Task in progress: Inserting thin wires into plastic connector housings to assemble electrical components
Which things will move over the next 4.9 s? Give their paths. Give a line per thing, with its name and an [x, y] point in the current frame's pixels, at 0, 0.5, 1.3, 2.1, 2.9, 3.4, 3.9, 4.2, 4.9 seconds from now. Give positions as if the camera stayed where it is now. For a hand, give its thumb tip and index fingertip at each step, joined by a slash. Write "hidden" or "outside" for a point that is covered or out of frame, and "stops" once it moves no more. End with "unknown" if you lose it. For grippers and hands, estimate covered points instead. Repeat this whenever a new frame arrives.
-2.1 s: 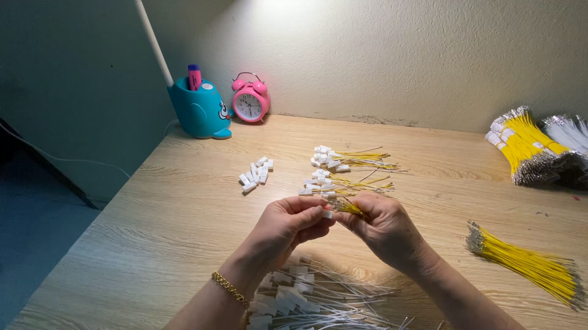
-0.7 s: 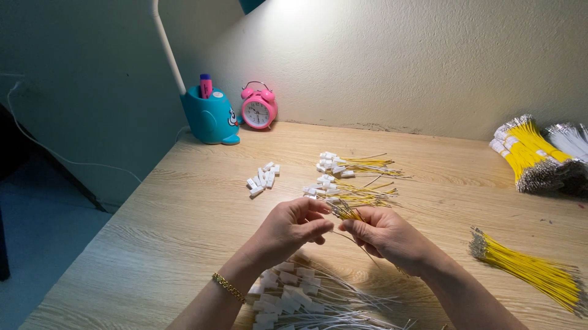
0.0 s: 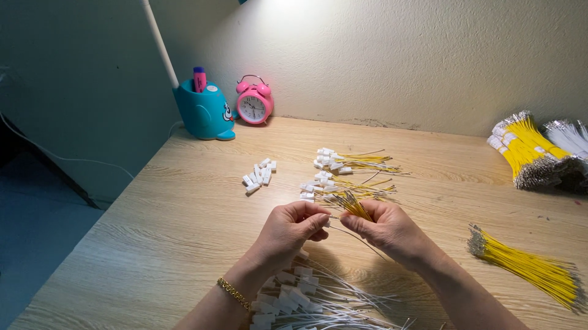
small bunch of yellow wires: [358, 210] [359, 207] [368, 211] [362, 213] [431, 164] [360, 208] [349, 217] [351, 215] [355, 212]
white connector with wire: [325, 224] [327, 225] [324, 213] [330, 221] [309, 195] [306, 205] hidden hidden hidden
white connector with wire: hidden hidden hidden hidden [299, 251] [306, 252] [326, 226] stops
left hand: [328, 217]/[329, 216] [329, 218]/[330, 218] [322, 209]/[326, 205] [332, 221]/[332, 214] [309, 200]/[309, 188] [305, 256]/[305, 251] [328, 222]/[330, 224] stops
right hand: [344, 219]/[341, 224] [344, 212]/[358, 230] [348, 217]/[350, 226] [346, 218]/[356, 230] [415, 162]/[405, 163] [348, 212]/[349, 222] [338, 224]/[351, 240] [340, 224]/[347, 234] [340, 221]/[341, 227]

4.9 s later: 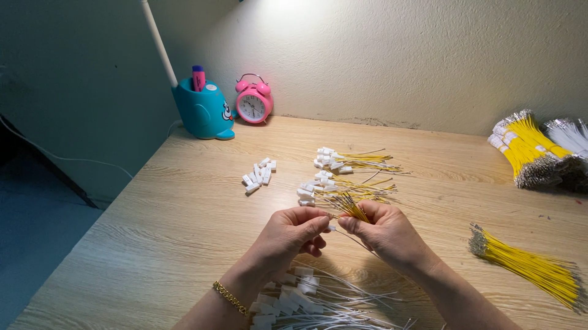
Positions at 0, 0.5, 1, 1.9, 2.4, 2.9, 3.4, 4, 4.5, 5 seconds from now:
small bunch of yellow wires: [356, 212] [354, 212] [358, 211] [363, 212] [356, 215] [350, 216] [397, 170] [356, 205] [343, 217] [340, 217]
white connector with wire: [328, 228] [329, 229] [327, 224] [325, 217] [328, 222] [331, 223] [313, 207] [294, 204] stops
white connector with wire: hidden hidden hidden hidden hidden hidden hidden hidden [284, 255] [307, 225]
left hand: [328, 221]/[331, 221] [330, 220]/[330, 225] [327, 217]/[329, 218] [322, 220]/[323, 209] [325, 221]/[326, 212] [328, 223]/[326, 217] [313, 208]/[314, 201] [278, 264]/[282, 258] [281, 259]/[286, 254] [310, 224]/[317, 220]
right hand: [340, 220]/[342, 227] [339, 221]/[340, 224] [340, 221]/[341, 223] [347, 218]/[366, 232] [346, 222]/[370, 236] [339, 223]/[360, 236] [386, 177]/[376, 175] [347, 210]/[345, 222] [340, 222]/[338, 234] [338, 223]/[331, 236]

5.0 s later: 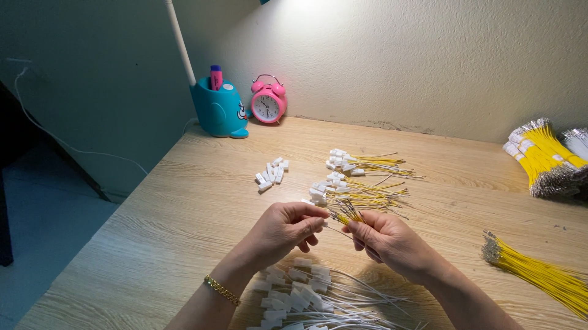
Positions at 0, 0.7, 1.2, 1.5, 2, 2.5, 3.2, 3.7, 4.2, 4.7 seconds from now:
small bunch of yellow wires: [353, 218] [362, 215] [365, 214] [371, 211] [374, 213] [364, 215] [369, 214] [359, 217] [443, 166] [358, 212]
white connector with wire: [321, 224] [328, 226] [329, 223] [326, 218] [332, 219] [335, 220] [335, 221] [337, 223] [318, 196] hidden
left hand: [324, 223]/[331, 219] [333, 223]/[334, 225] [334, 222]/[335, 223] [332, 220]/[333, 207] [328, 217]/[335, 210] [329, 218]/[335, 213] [330, 217]/[338, 213] [334, 221]/[335, 215] [322, 199]/[326, 187] [307, 266]/[308, 259]
right hand: [351, 223]/[344, 236] [349, 225]/[350, 231] [350, 222]/[360, 231] [354, 221]/[355, 227] [356, 221]/[362, 228] [355, 220]/[373, 229] [358, 220]/[382, 233] [349, 224]/[360, 231] [424, 164]/[415, 164] [353, 212]/[358, 238]

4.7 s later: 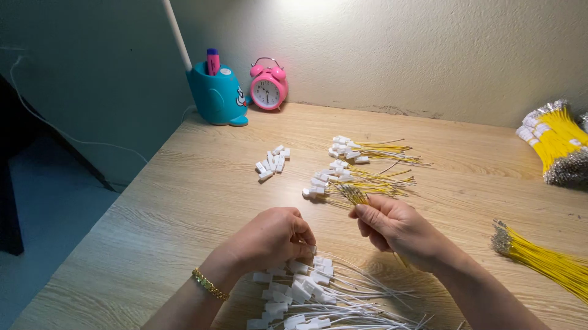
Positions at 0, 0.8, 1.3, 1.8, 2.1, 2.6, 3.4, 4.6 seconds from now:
small bunch of yellow wires: [361, 202] [371, 204] [371, 198] [378, 202] [383, 199] [383, 200] [377, 202] [399, 170]
white connector with wire: [311, 250] [340, 214] [341, 215] [344, 217] [336, 208] [337, 210] [342, 211] [317, 194]
left hand: [308, 256]/[309, 250] [340, 209]/[345, 207] [341, 204]/[346, 209] [343, 209]/[348, 209] [333, 205]/[340, 200] [334, 206]/[339, 200] [339, 208]/[342, 203] [299, 235]/[306, 217]
right hand: [356, 202]/[361, 228] [356, 214]/[352, 215] [361, 203]/[372, 222] [358, 210]/[356, 216] [364, 210]/[367, 217] [364, 209]/[367, 218] [361, 209]/[366, 219] [390, 176]/[381, 178]

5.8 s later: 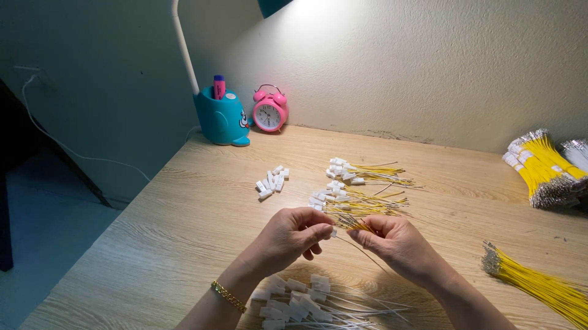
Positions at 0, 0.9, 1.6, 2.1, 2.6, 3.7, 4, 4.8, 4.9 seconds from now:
small bunch of yellow wires: [360, 225] [374, 223] [370, 223] [367, 224] [373, 209] [363, 222] [361, 226] [374, 222] [374, 224]
white connector with wire: [331, 232] [332, 228] [335, 229] [337, 231] [340, 222] hidden hidden hidden hidden
white connector with wire: hidden hidden hidden hidden hidden [327, 268] [334, 236] [335, 227] [336, 227]
left hand: [331, 229]/[336, 229] [328, 224]/[332, 222] [331, 223]/[333, 225] [333, 227]/[335, 226] [338, 218]/[336, 214] [328, 279]/[330, 271] [339, 236]/[337, 230] [331, 221]/[336, 219] [331, 221]/[337, 219]
right hand: [350, 233]/[362, 247] [355, 227]/[372, 242] [354, 228]/[369, 240] [353, 230]/[374, 242] [364, 216]/[361, 226] [357, 230]/[370, 246] [354, 234]/[366, 251] [360, 227]/[382, 242] [359, 229]/[381, 244]

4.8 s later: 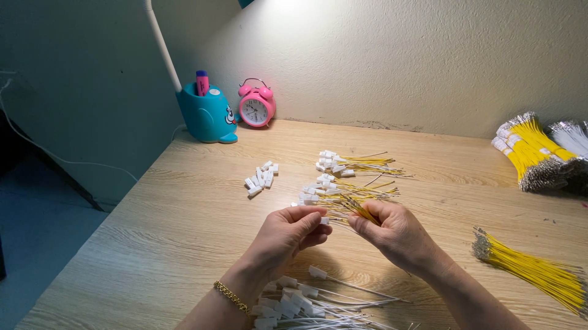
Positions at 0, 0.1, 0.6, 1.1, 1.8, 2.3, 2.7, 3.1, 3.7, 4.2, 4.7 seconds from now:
small bunch of yellow wires: [364, 214] [363, 215] [362, 218] [358, 219] [410, 178] [397, 176] [360, 207] [350, 215] [358, 214] stops
white connector with wire: [323, 221] [324, 221] [329, 223] [334, 226] [322, 218] [322, 218] [322, 218] hidden hidden hidden hidden
white connector with wire: [318, 272] [318, 272] [318, 272] [318, 272] [318, 272] [318, 272] [319, 273] [331, 231] [331, 231] [327, 221] [328, 222]
left hand: [320, 215]/[326, 213] [321, 215]/[327, 212] [325, 218]/[326, 215] [330, 223]/[332, 219] [316, 209]/[316, 202] [321, 229]/[325, 224] [322, 279]/[319, 271] [333, 227]/[333, 225] [331, 221]/[332, 226] [324, 213]/[326, 215] [325, 213]/[326, 218]
right hand: [350, 220]/[372, 233] [349, 221]/[371, 235] [347, 224]/[371, 236] [345, 225]/[371, 236] [392, 179]/[379, 175] [388, 182]/[377, 182] [353, 213]/[368, 227] [346, 224]/[359, 238] [346, 224]/[352, 230] [350, 220]/[365, 232] [347, 223]/[364, 233]

